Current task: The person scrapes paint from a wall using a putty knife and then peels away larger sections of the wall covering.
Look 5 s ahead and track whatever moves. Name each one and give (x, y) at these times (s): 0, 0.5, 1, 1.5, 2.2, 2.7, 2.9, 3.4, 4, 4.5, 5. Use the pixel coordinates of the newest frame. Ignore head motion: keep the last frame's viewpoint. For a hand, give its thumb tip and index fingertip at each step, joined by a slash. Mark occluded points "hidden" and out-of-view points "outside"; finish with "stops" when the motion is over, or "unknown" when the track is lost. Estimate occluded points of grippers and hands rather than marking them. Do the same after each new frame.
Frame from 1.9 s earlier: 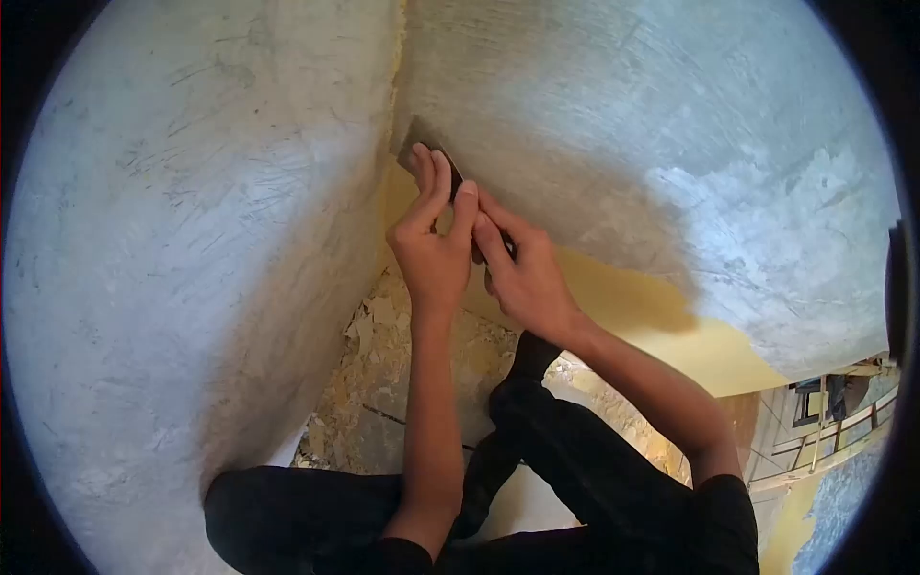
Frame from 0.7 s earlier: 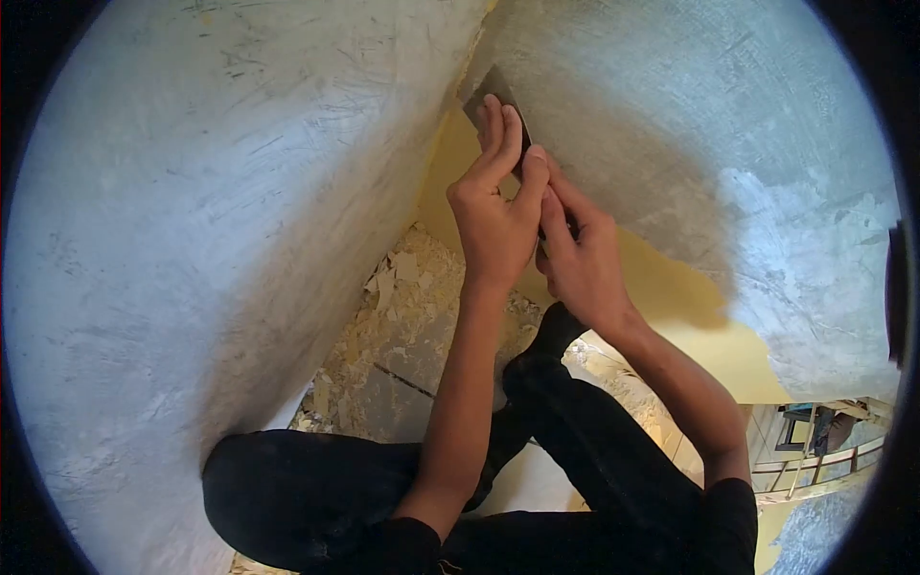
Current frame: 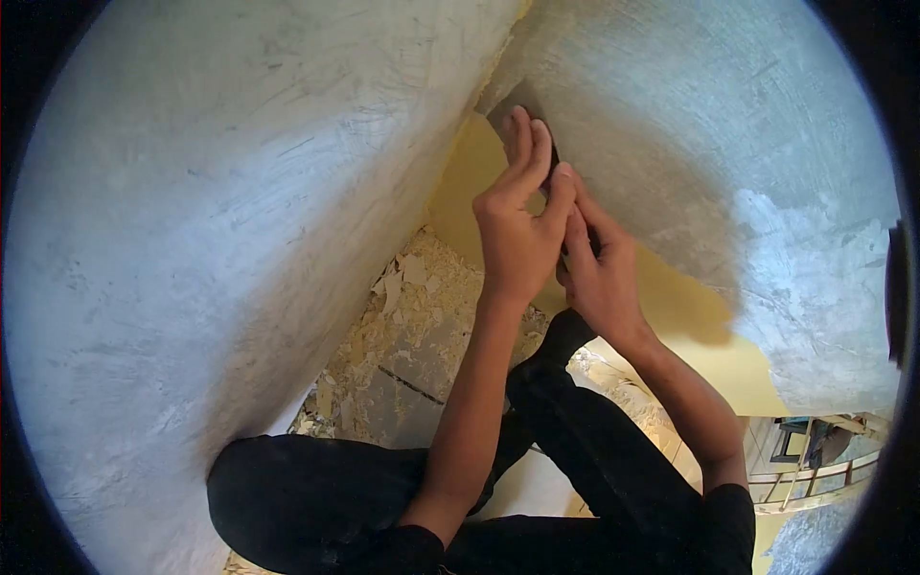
putty knife with black and yellow handle: (552, 175) (536, 172) (557, 190) (569, 206) (574, 191) (569, 188) (558, 181) (550, 174) (536, 171) (555, 188) (579, 196)
left hand: (559, 166)/(537, 118) (552, 155)/(531, 111) (570, 175)/(547, 132) (585, 189)/(565, 150) (588, 181)/(568, 133) (585, 180)/(563, 131) (570, 172)/(550, 126) (561, 163)/(539, 117) (553, 162)/(521, 115) (568, 179)/(545, 131) (588, 186)/(568, 136)
right hand: (563, 208)/(555, 174) (557, 197)/(548, 166) (574, 213)/(562, 183) (589, 229)/(571, 204) (591, 232)/(585, 209) (580, 225)/(572, 196) (580, 216)/(574, 182) (568, 213)/(562, 186) (558, 212)/(550, 180) (568, 231)/(558, 203) (591, 235)/(586, 201)

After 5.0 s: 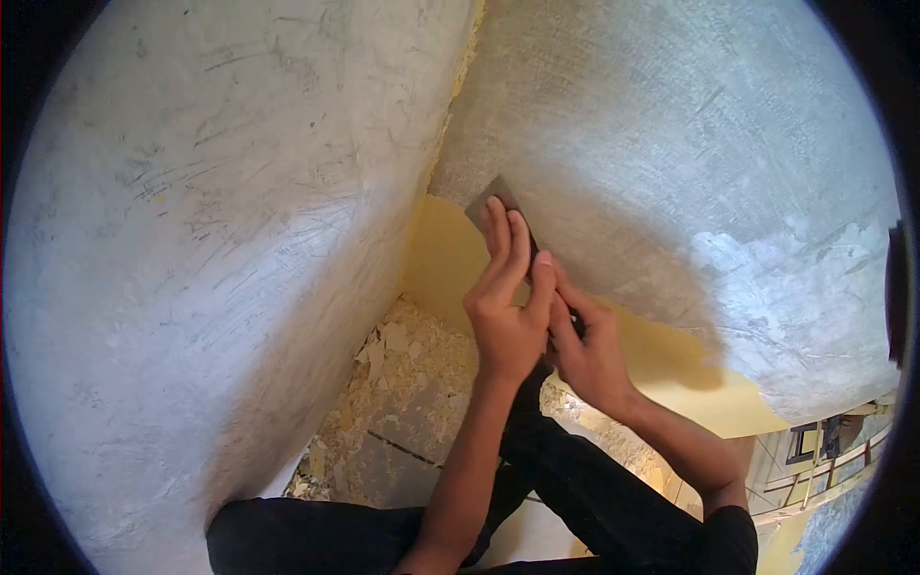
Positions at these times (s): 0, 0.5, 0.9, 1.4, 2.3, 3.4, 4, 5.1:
putty knife with black and yellow handle: (532, 264) (522, 262) (511, 261) (507, 255) (496, 251) (495, 254) (482, 245) (518, 266)
left hand: (538, 255)/(514, 207) (526, 248)/(503, 200) (523, 252)/(501, 204) (518, 244)/(492, 196) (507, 247)/(483, 199) (505, 243)/(480, 194) (490, 234)/(461, 187) unknown
right hand: (548, 301)/(543, 265) (538, 300)/(534, 265) (528, 300)/(525, 263) (523, 294)/(521, 256) (516, 294)/(515, 256) (517, 297)/(513, 258) (500, 278)/(497, 242) (535, 305)/(533, 266)

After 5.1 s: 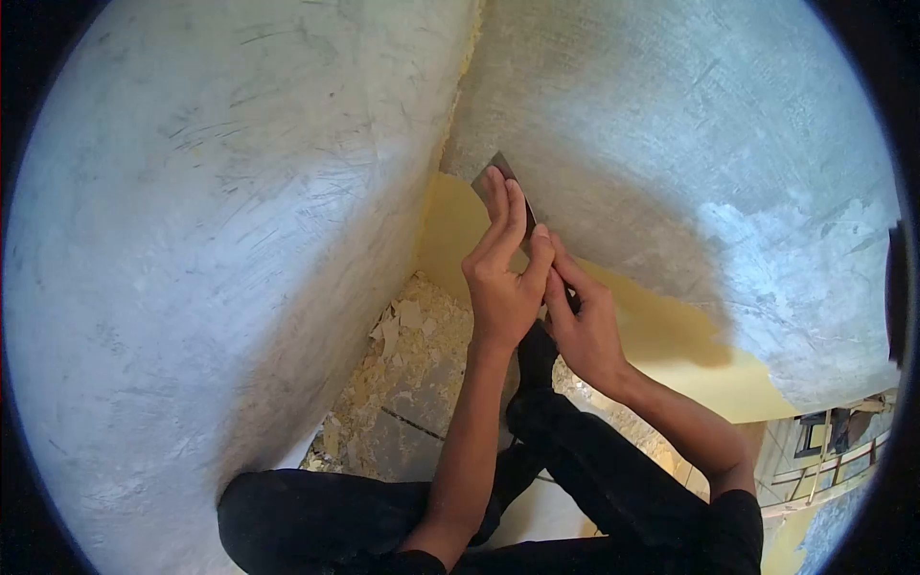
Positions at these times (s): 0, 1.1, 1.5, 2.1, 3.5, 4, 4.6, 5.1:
putty knife with black and yellow handle: (528, 237) (501, 221) (508, 217) (526, 233) (533, 238) (519, 240) (519, 242) (559, 256)
right hand: (545, 275)/(542, 237) (525, 260)/(524, 219) (523, 253)/(521, 217) (546, 267)/(535, 236) (551, 277)/(542, 238) (539, 278)/(533, 234) (537, 280)/(530, 235) (568, 303)/(569, 259)

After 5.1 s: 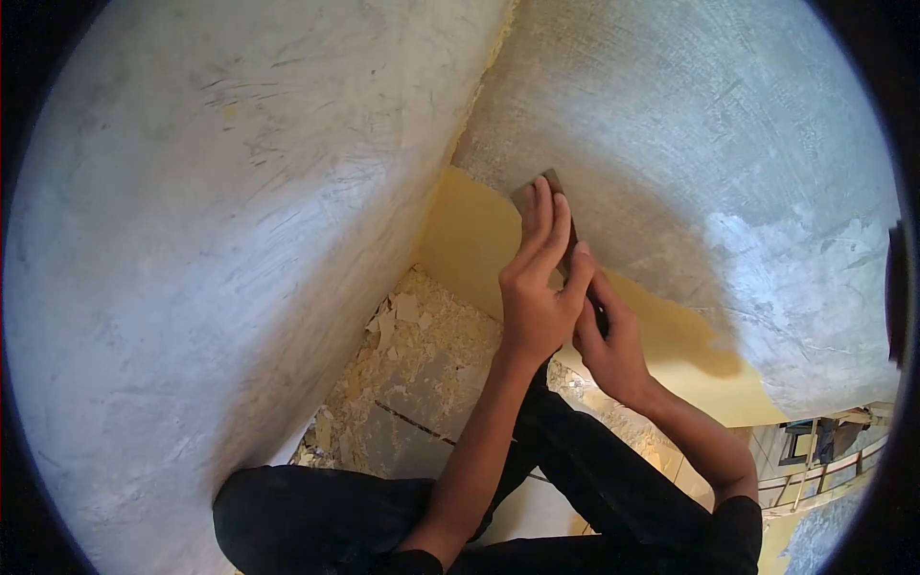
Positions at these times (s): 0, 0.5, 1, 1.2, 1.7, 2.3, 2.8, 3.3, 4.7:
putty knife with black and yellow handle: (569, 256) (609, 324) (600, 340) (631, 314) (628, 300) (622, 308) (592, 285) (604, 294) (595, 287)
left hand: (579, 242)/(564, 190) (471, 210)/(459, 192) (494, 218)/(487, 211) (504, 223)/(498, 215) (640, 301)/(621, 260) (637, 296)/(607, 250) (605, 274)/(579, 228) (618, 283)/(593, 236) (610, 281)/(589, 232)
right hand: (574, 302)/(576, 259) (617, 366)/(621, 322) (618, 365)/(616, 333) (639, 351)/(635, 321) (634, 337)/(635, 302) (630, 344)/(632, 309) (600, 331)/(601, 291) (612, 336)/(615, 299) (605, 333)/(607, 295)

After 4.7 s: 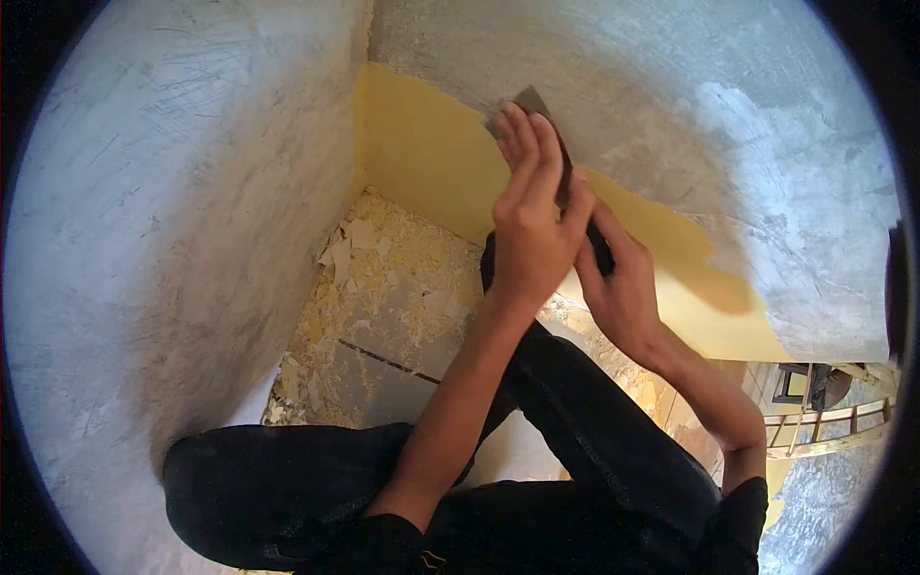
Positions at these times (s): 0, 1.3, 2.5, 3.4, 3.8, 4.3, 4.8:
putty knife with black and yellow handle: (561, 184) (568, 190) (564, 197) (559, 198) (551, 184) (551, 194) (537, 183)
left hand: (579, 176)/(545, 114) (580, 181)/(543, 115) (577, 186)/(547, 120) (575, 187)/(545, 119) (567, 173)/(537, 108) (564, 175)/(535, 110) (558, 179)/(526, 114)
right hand: (578, 243)/(578, 196) (581, 248)/(580, 206) (592, 222)/(569, 257) (591, 216)/(572, 265) (587, 203)/(572, 249) (583, 213)/(555, 255) (570, 208)/(542, 244)

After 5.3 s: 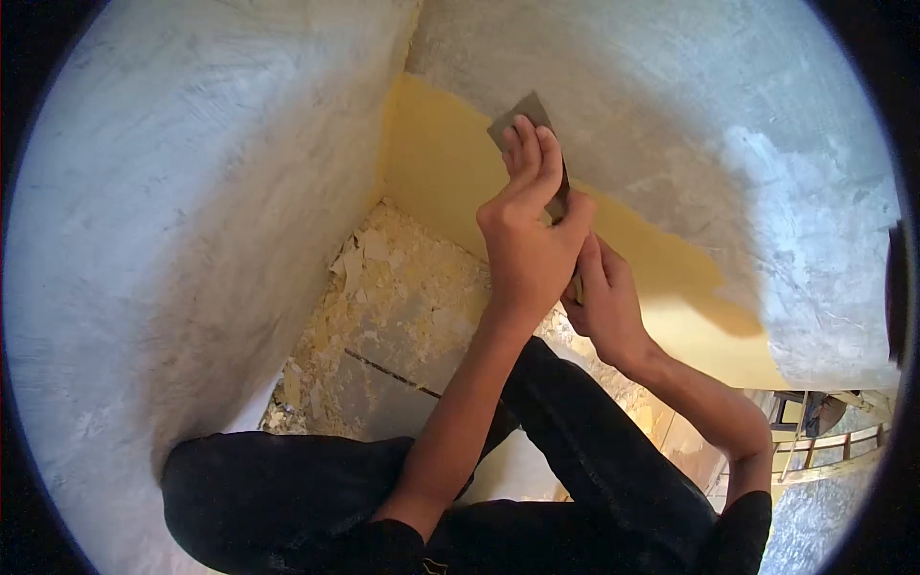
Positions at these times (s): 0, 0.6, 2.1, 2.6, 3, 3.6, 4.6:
putty knife with black and yellow handle: (553, 201) (546, 198) (547, 186) (532, 182) (535, 179) (538, 182) (528, 171)
left hand: (573, 192)/(551, 128) (564, 189)/(541, 127) (557, 168)/(530, 102) (544, 164)/(512, 99) (554, 161)/(523, 98) (548, 158)/(516, 91) (541, 147)/(502, 86)
right hand: (588, 229)/(557, 261) (578, 221)/(548, 257) (576, 199)/(544, 237) (559, 200)/(526, 244) (568, 192)/(538, 233) (567, 204)/(536, 253) (557, 188)/(528, 234)

